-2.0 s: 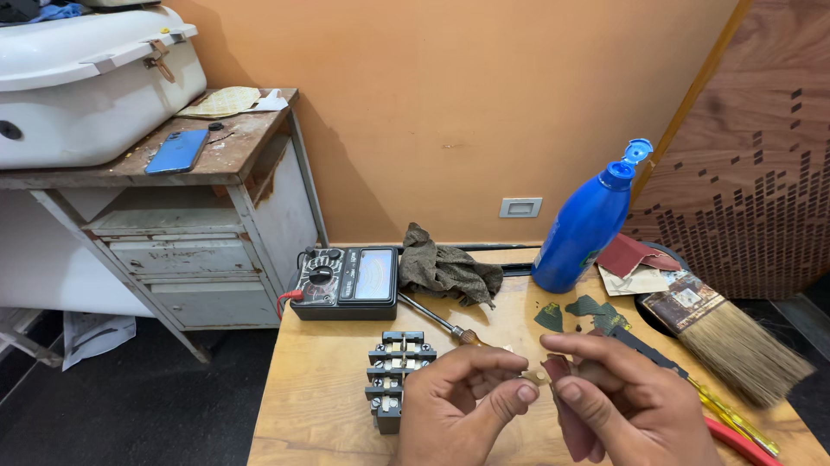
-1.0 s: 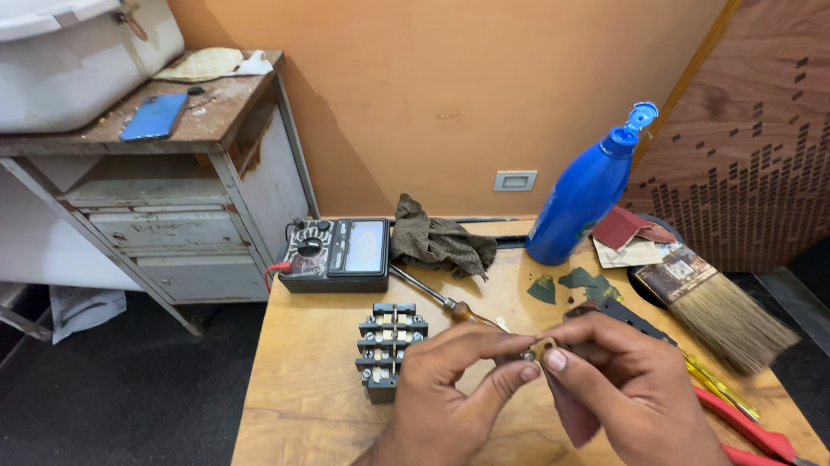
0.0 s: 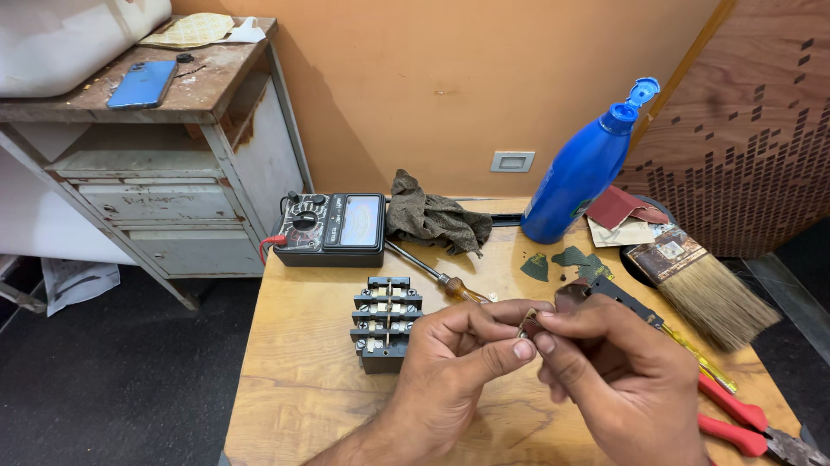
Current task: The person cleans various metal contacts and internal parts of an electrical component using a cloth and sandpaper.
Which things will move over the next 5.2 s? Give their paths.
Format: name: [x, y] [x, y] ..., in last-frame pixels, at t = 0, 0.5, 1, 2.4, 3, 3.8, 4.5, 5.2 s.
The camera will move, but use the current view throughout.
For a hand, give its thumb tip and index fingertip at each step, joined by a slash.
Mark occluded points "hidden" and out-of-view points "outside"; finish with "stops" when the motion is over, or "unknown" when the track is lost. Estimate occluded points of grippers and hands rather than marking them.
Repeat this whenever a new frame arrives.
small brass contact with screw: [527, 324] [530, 351] [529, 343] [522, 334] [527, 336] [534, 339] [525, 331] [521, 326]
folded maroon sandpaper strip: [543, 329] [539, 342] [537, 338] [529, 336] [529, 331] [539, 346] [567, 375] [569, 367]
left hand: [522, 349]/[519, 346] [529, 362]/[520, 355] [526, 354]/[524, 351] [516, 343]/[518, 341] [526, 351]/[525, 349] [528, 356]/[525, 354] [513, 346]/[515, 342] [511, 336]/[513, 334]
right hand: [549, 346]/[546, 328] [557, 349]/[560, 339] [550, 338]/[557, 327] [544, 339]/[538, 327] [545, 341]/[548, 330] [552, 352]/[558, 346] [537, 354]/[543, 339] [541, 350]/[540, 332]

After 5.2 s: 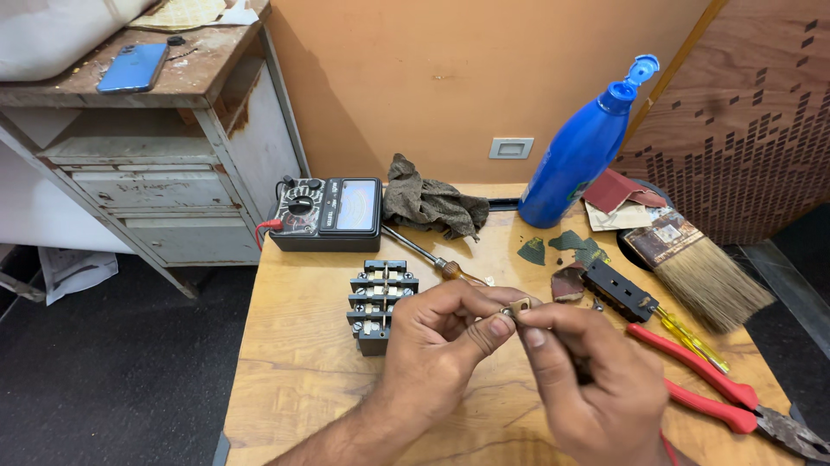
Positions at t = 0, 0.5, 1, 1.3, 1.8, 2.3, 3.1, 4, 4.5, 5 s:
small brass contact with screw: [516, 308] [512, 303] [504, 301] [523, 312] [512, 330] [499, 352] stops
folded maroon sandpaper strip: [564, 349] [575, 314] [570, 325] [567, 297] [556, 266] [534, 307] [525, 301] [553, 327] [535, 312] [547, 326]
left hand: [507, 319]/[509, 317] [498, 315]/[501, 313] [498, 315]/[495, 317] [526, 335]/[515, 331] [509, 369]/[497, 344] [522, 316]/[520, 285] [520, 320]/[519, 296] [533, 355]/[520, 346] [511, 328]/[510, 314] [518, 322]/[513, 302]
right hand: [537, 333]/[536, 315] [603, 309]/[592, 288] [600, 305]/[596, 301] [592, 284]/[607, 283] [590, 283]/[602, 276] [565, 322]/[583, 308] [539, 335]/[536, 294] [551, 336]/[569, 347] [569, 343]/[564, 338] [579, 330]/[600, 335]

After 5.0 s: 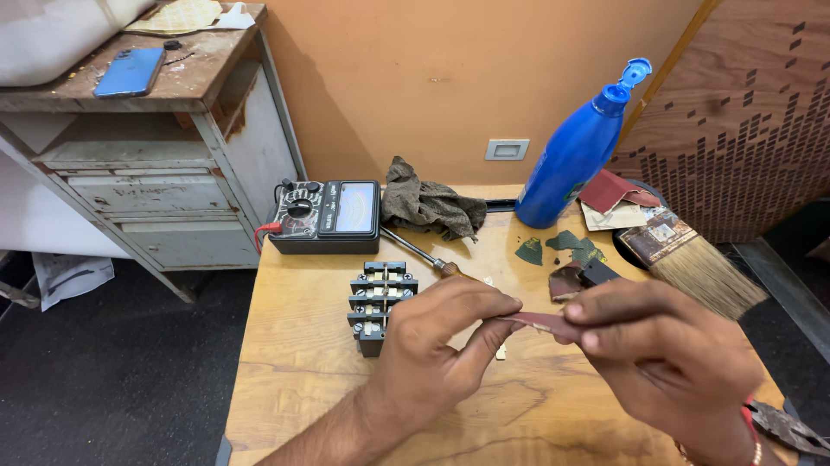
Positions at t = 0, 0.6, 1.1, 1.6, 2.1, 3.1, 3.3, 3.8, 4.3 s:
folded maroon sandpaper strip: [545, 325] [543, 324] [545, 325] [539, 325] [538, 328] [541, 327] [531, 328] [562, 349] [588, 302]
left hand: [516, 321]/[512, 301] [507, 329]/[520, 296] [508, 326]/[510, 299] [511, 331]/[514, 309] [515, 334]/[512, 315] [528, 348]/[541, 318] [517, 328]/[527, 317] [513, 328]/[544, 326] [520, 363]/[498, 344]
right hand: [576, 328]/[597, 332] [576, 371]/[591, 364] [585, 335]/[592, 348] [539, 333]/[558, 299] [547, 334]/[562, 317] [560, 326]/[578, 314] [547, 336]/[564, 328] [567, 328]/[534, 348] [596, 308]/[588, 318]

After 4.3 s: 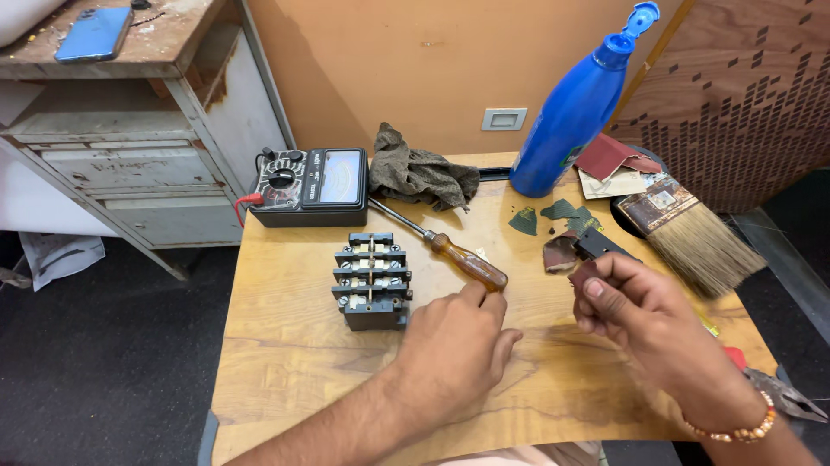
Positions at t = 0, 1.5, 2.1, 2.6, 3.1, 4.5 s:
small brass contact with screw: hidden [552, 307] [537, 294] [537, 303] [537, 310] [526, 294]
folded maroon sandpaper strip: [584, 277] [565, 284] [552, 301] [547, 300] [545, 316] [567, 324]
left hand: [512, 340]/[490, 321] [533, 328]/[540, 323] [525, 313]/[527, 321] [523, 321]/[533, 318] [521, 323]/[526, 325] [513, 311]/[509, 316]
right hand: [592, 282]/[584, 294] [573, 300]/[595, 293] [567, 312]/[571, 310] [559, 309]/[563, 306] [560, 319]/[564, 316] [584, 325]/[592, 323]

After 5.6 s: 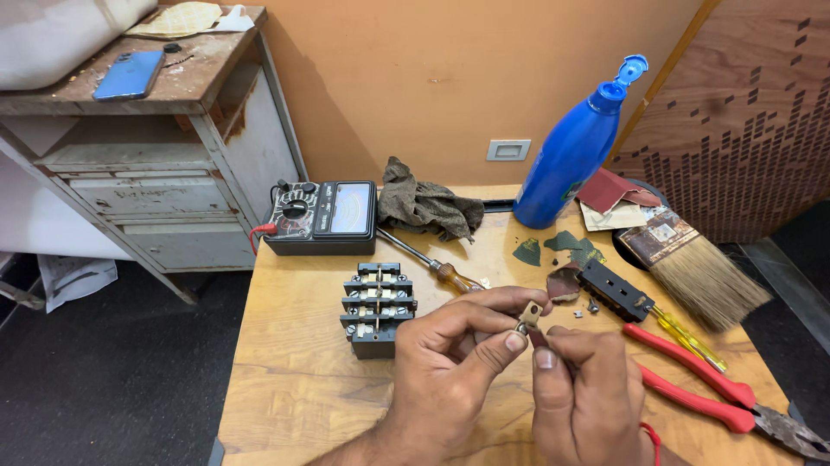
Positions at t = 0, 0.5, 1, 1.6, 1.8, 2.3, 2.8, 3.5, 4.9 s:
small brass contact with screw: [529, 317] [529, 321] [530, 328] [530, 327] [526, 325] [527, 328] [528, 330] [526, 328] [518, 338]
folded maroon sandpaper strip: [538, 338] [537, 338] [526, 332] [533, 340] [525, 327] [531, 327] [532, 329] [539, 312] [526, 332]
left hand: [519, 338]/[526, 335] [519, 344]/[525, 342] [517, 349]/[524, 346] [517, 346]/[526, 345] [512, 345]/[518, 344] [519, 348]/[523, 347] [519, 350]/[522, 349] [517, 343]/[522, 339] [510, 346]/[514, 347]
right hand: [546, 349]/[559, 342] [546, 350]/[554, 347] [538, 343]/[544, 338] [545, 345]/[550, 343] [540, 343]/[549, 341] [544, 346]/[556, 337] [544, 343]/[550, 337] [551, 328]/[557, 324] [542, 343]/[538, 329]

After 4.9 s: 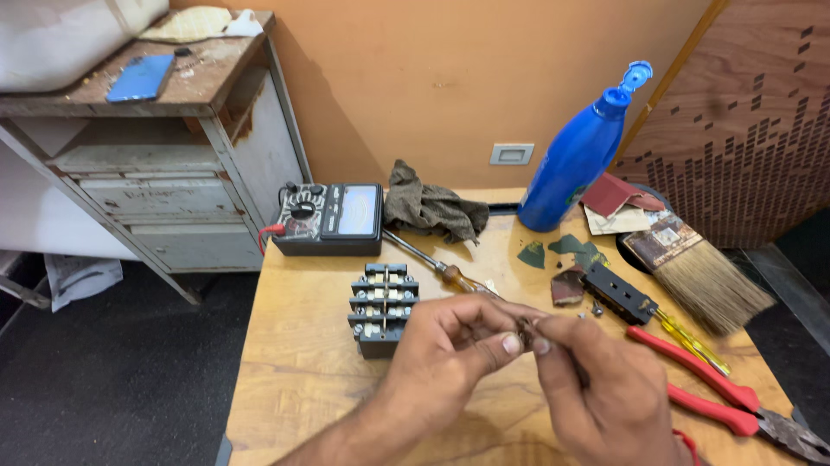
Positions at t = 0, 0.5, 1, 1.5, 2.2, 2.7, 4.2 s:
small brass contact with screw: [523, 337] [519, 334] [516, 332] [532, 327] [528, 318] stops
folded maroon sandpaper strip: [530, 330] [524, 328] [520, 323] [537, 305] [534, 330] [528, 335] [544, 320]
left hand: [515, 344]/[518, 345] [513, 342]/[518, 345] [521, 342]/[523, 343] [517, 339]/[520, 338] [512, 329]/[517, 336] [512, 326]/[515, 336] [511, 321]/[513, 328]
right hand: [546, 341]/[543, 327] [540, 342]/[537, 325] [534, 333]/[533, 314] [547, 316]/[552, 307] [543, 333]/[544, 323] [538, 340]/[542, 329] [548, 334]/[561, 330]

